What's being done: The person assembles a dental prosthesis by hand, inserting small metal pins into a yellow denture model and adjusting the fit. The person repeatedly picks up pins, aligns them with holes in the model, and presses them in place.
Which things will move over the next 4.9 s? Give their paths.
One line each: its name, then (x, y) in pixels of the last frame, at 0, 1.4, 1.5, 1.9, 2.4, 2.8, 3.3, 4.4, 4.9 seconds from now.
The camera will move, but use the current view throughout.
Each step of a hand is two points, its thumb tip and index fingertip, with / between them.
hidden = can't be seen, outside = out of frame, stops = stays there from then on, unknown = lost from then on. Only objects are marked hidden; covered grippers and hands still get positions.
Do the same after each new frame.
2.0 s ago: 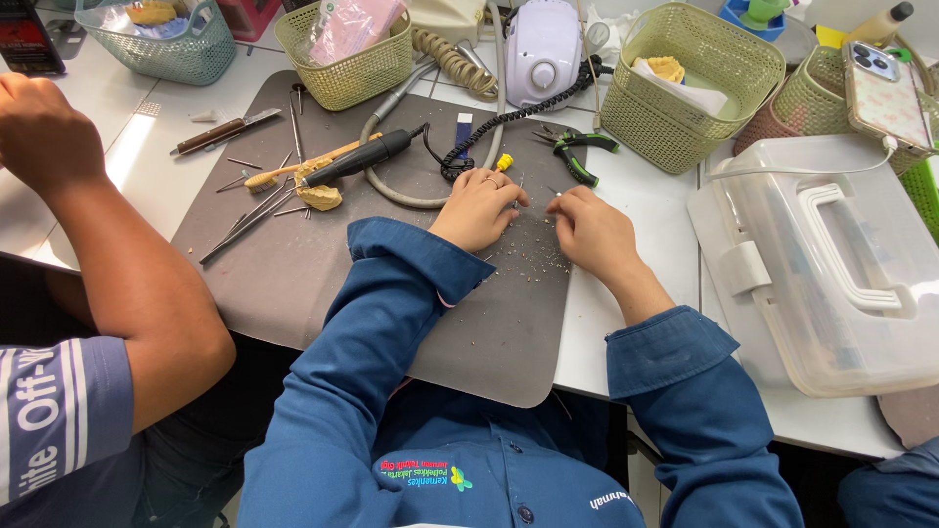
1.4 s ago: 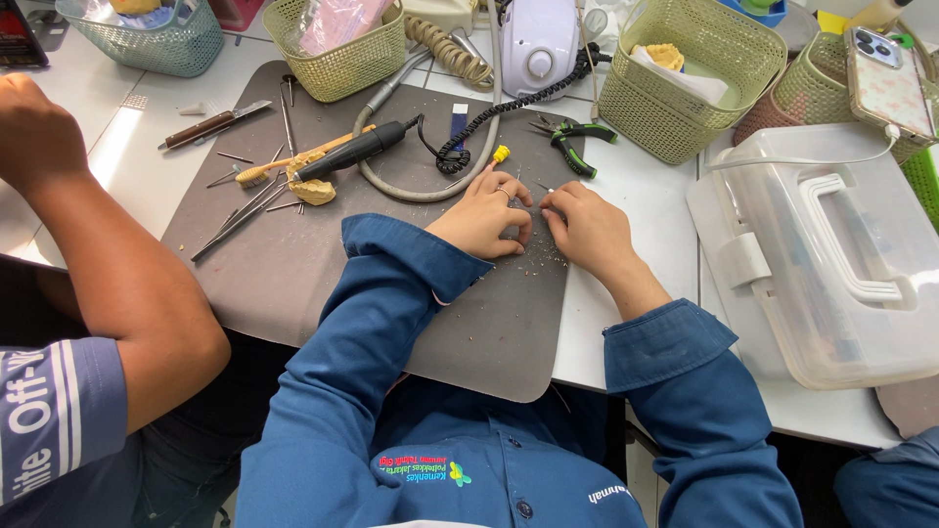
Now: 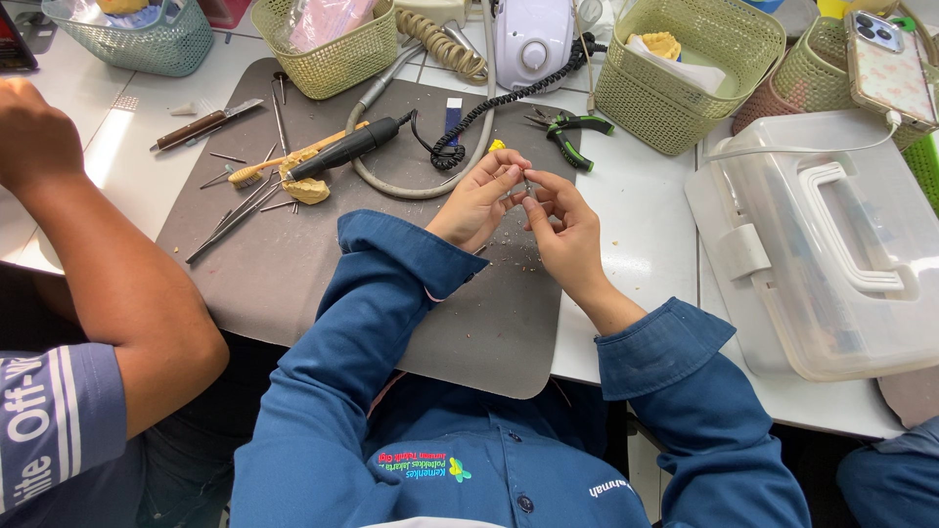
small metal pin (mandrel): (528, 189) (586, 160) (591, 159) (588, 176) (584, 180) (567, 221) (540, 258) (548, 298) (550, 286)
left hand: (515, 164)/(521, 159) (537, 210)/(545, 201) (537, 225)/(547, 215) (538, 264)/(544, 260) (551, 265)/(550, 256) (533, 220)/(529, 210) (522, 250)/(515, 220) (524, 295)/(515, 255) (534, 275)/(523, 234)
right hand: (525, 203)/(528, 172) (585, 175)/(586, 147) (590, 174)/(593, 147) (588, 192)/(590, 164) (584, 199)/(585, 170) (565, 229)/(567, 199) (544, 273)/(544, 247) (537, 303)/(542, 295) (546, 291)/(545, 284)

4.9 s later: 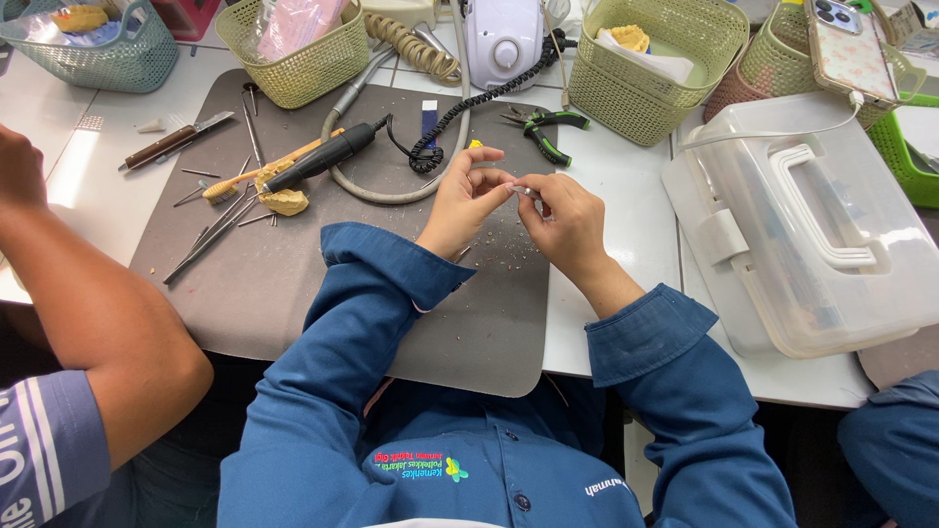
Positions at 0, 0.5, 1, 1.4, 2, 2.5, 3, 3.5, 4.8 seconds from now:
small metal pin (mandrel): (524, 191) (487, 156) (495, 155) (491, 158) (491, 159) (493, 159) (491, 152) (490, 149) (488, 140)
left hand: (510, 185)/(499, 153) (483, 141)/(472, 113) (475, 150)/(455, 113) (479, 153)/(456, 114) (482, 155)/(461, 116) (483, 156)/(462, 117) (481, 149)/(465, 112) (480, 146)/(464, 111) (479, 138)/(464, 102)
right hand: (520, 191)/(518, 183) (481, 157)/(484, 151) (497, 164)/(504, 140) (495, 168)/(499, 141) (495, 167)/(495, 141) (495, 167)/(493, 141) (496, 163)/(491, 135) (492, 158)/(489, 134) (490, 151)/(487, 127)

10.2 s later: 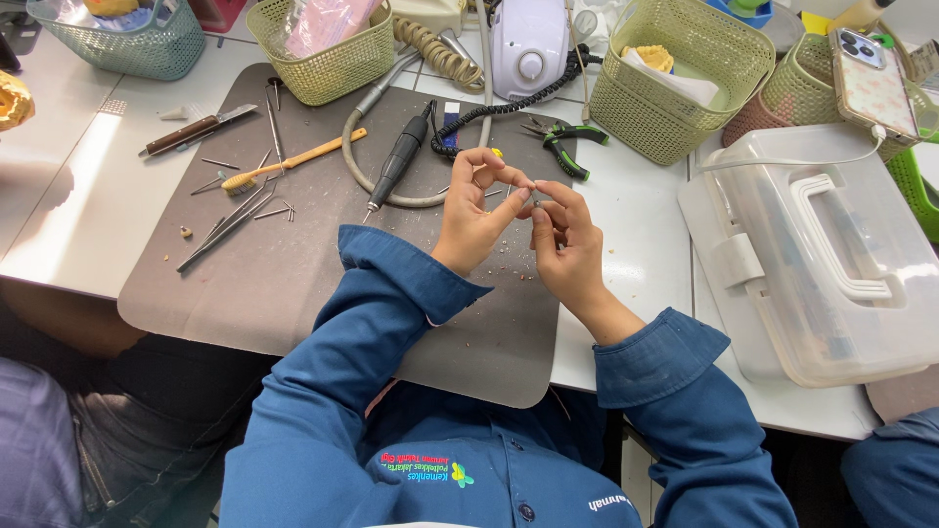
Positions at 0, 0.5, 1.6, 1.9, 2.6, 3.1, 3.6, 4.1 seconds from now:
small metal pin (mandrel): (536, 199) (535, 190) (532, 173) (537, 181) (533, 185) (533, 185) (533, 181) (528, 174)
left hand: (525, 194)/(500, 166) (522, 185)/(497, 161) (522, 164)/(502, 140) (522, 173)/(502, 146) (520, 178)/(501, 148) (522, 179)/(501, 146) (521, 174)/(501, 143) (522, 165)/(503, 130)
right hand: (535, 213)/(541, 184) (539, 202)/(537, 173) (531, 187)/(529, 160) (536, 196)/(538, 167) (531, 201)/(538, 169) (532, 200)/(540, 170) (534, 195)/(537, 166) (529, 190)/(534, 161)

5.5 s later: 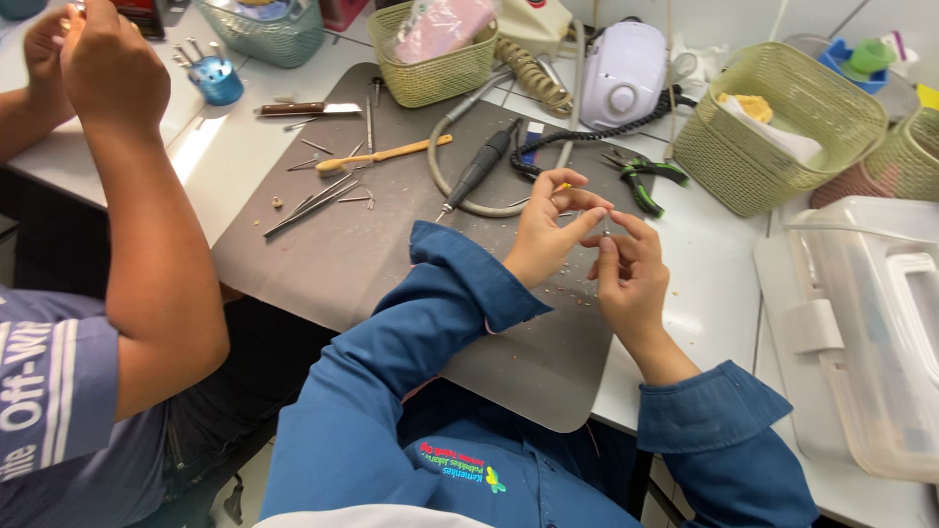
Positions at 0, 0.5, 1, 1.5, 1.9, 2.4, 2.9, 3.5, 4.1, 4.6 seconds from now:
left hand: (596, 214)/(580, 183) (599, 217)/(584, 183) (598, 220)/(584, 185) (598, 220)/(580, 189) (596, 221)/(577, 195) (597, 221)/(584, 197) (599, 217)/(590, 189) (599, 222)/(590, 184) (563, 238)/(561, 226) (572, 231)/(570, 227)

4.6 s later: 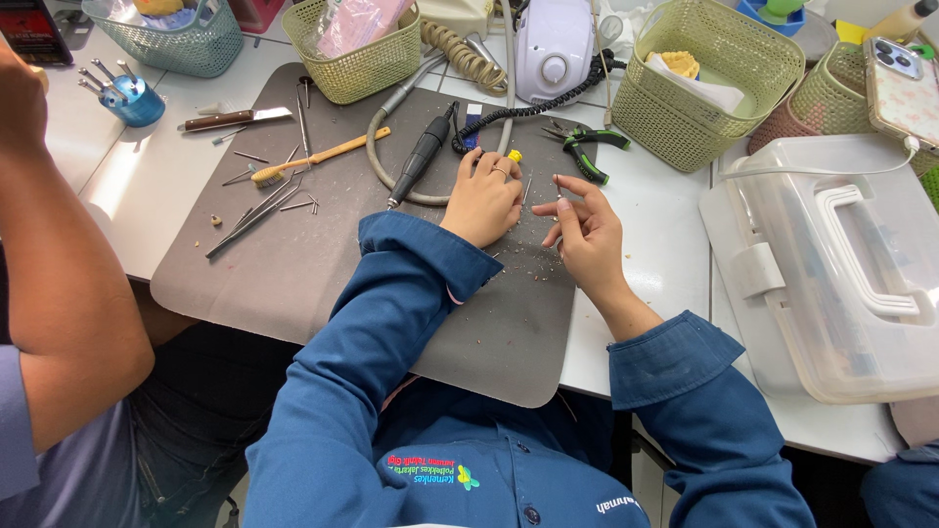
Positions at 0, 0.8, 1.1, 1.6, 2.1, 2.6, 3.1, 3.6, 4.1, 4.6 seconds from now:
small metal pin (mandrel): (558, 189) (552, 195) (550, 199) (551, 201) (553, 199) (554, 198) (557, 197) (563, 181) (571, 167) (577, 174)
left hand: (520, 200)/(517, 196) (533, 183)/(518, 142) (535, 186)/(519, 145) (536, 190)/(524, 157) (538, 190)/(527, 159) (538, 189)/(523, 163) (539, 190)/(523, 161) (545, 176)/(535, 152) (548, 178)/(546, 143) (541, 179)/(543, 155)
right hand: (560, 202)/(556, 180) (553, 212)/(555, 181) (552, 214)/(557, 182) (553, 215)/(557, 184) (554, 212)/(558, 184) (556, 210)/(558, 184) (557, 210)/(563, 178) (563, 192)/(568, 161) (571, 178)/(569, 157) (574, 186)/(573, 164)

